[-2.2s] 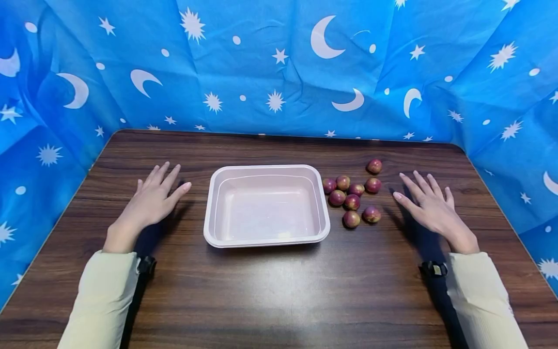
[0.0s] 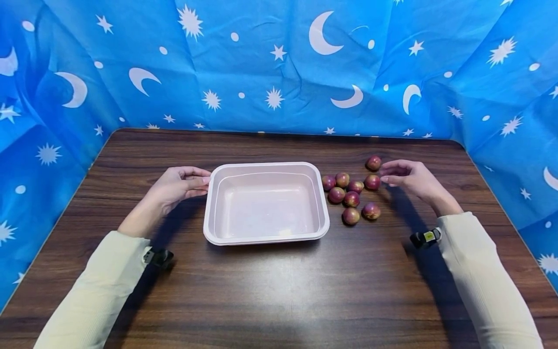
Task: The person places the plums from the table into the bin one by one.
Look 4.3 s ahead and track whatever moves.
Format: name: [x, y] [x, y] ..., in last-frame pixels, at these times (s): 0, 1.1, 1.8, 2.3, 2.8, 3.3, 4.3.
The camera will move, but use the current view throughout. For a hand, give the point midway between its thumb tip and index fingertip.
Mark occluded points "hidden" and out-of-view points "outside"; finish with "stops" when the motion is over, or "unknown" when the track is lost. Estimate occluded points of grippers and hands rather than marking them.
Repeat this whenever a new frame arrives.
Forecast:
red-yellow plum: [372, 182] [372, 183] [379, 177] [378, 164] [369, 154] [352, 153] [309, 170]
right hand: [381, 172] [375, 178] [381, 172] [381, 158] [371, 149] [353, 147] [309, 165]

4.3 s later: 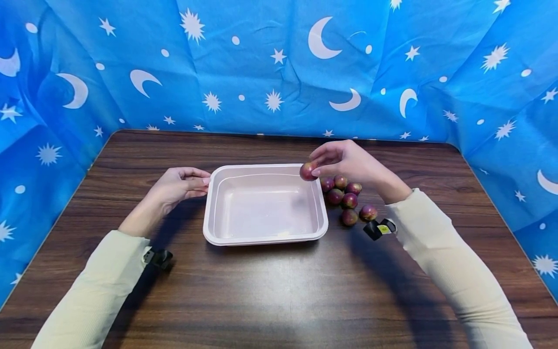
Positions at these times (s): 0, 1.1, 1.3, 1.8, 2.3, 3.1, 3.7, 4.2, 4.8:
red-yellow plum: [308, 172] [274, 229] stops
right hand: [308, 166] [299, 174] [307, 170] [332, 168] [357, 173] [372, 200] [372, 210] stops

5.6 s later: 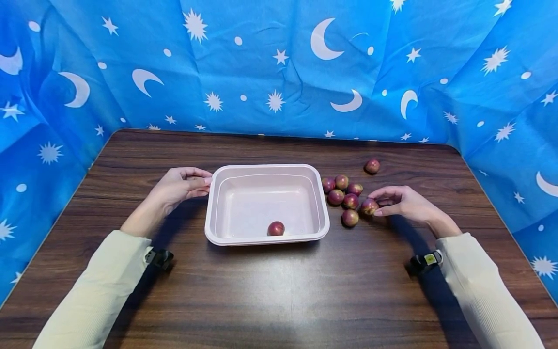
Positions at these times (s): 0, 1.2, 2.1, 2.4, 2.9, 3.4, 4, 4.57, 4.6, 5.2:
purple-yellow plum: [370, 207] [362, 179] [342, 165] [334, 163] [317, 166] [305, 173] [297, 205] stops
right hand: [370, 205] [362, 179] [341, 166] [332, 164] [315, 166] [303, 173] [303, 175] [313, 172] [313, 172] [331, 170]

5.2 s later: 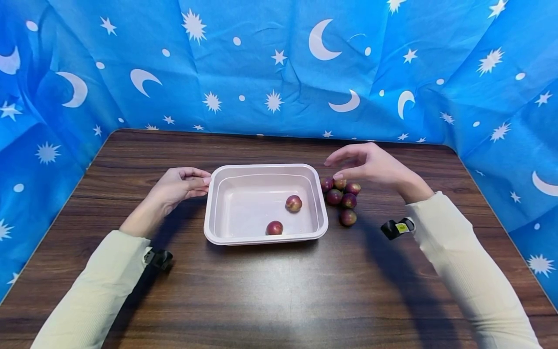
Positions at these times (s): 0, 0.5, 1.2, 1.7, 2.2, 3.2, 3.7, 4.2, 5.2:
right hand: [329, 169] [347, 167] [369, 163] [376, 165] [379, 164] [372, 164] stops

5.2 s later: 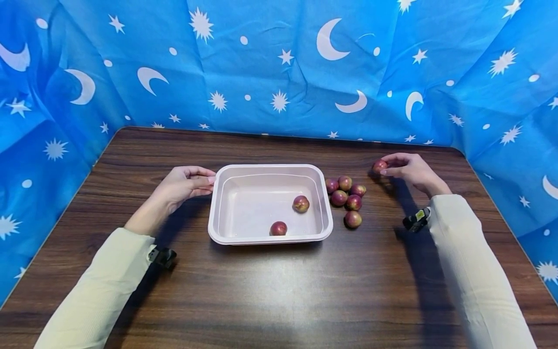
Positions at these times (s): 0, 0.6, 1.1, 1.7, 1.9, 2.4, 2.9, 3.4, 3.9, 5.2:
reddish plum: [380, 168] [384, 156] [382, 146] [362, 149] [356, 151] [341, 156] [319, 166] [306, 178] [303, 230] [303, 230]
right hand: [380, 165] [383, 155] [382, 145] [361, 147] [354, 149] [339, 155] [318, 165] [305, 176] [303, 179] [333, 169]

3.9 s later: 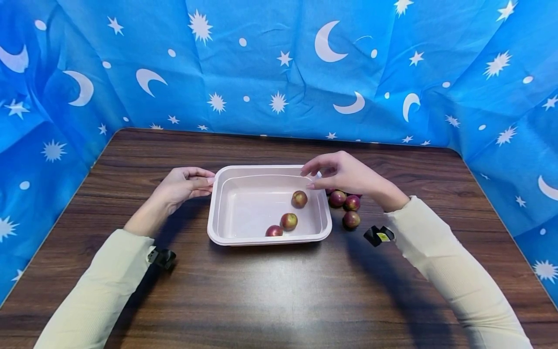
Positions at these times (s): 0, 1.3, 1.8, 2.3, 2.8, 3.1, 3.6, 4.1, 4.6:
right hand: [302, 180] [332, 170] [346, 171] [354, 184] [353, 204] [353, 211] [353, 216] stops

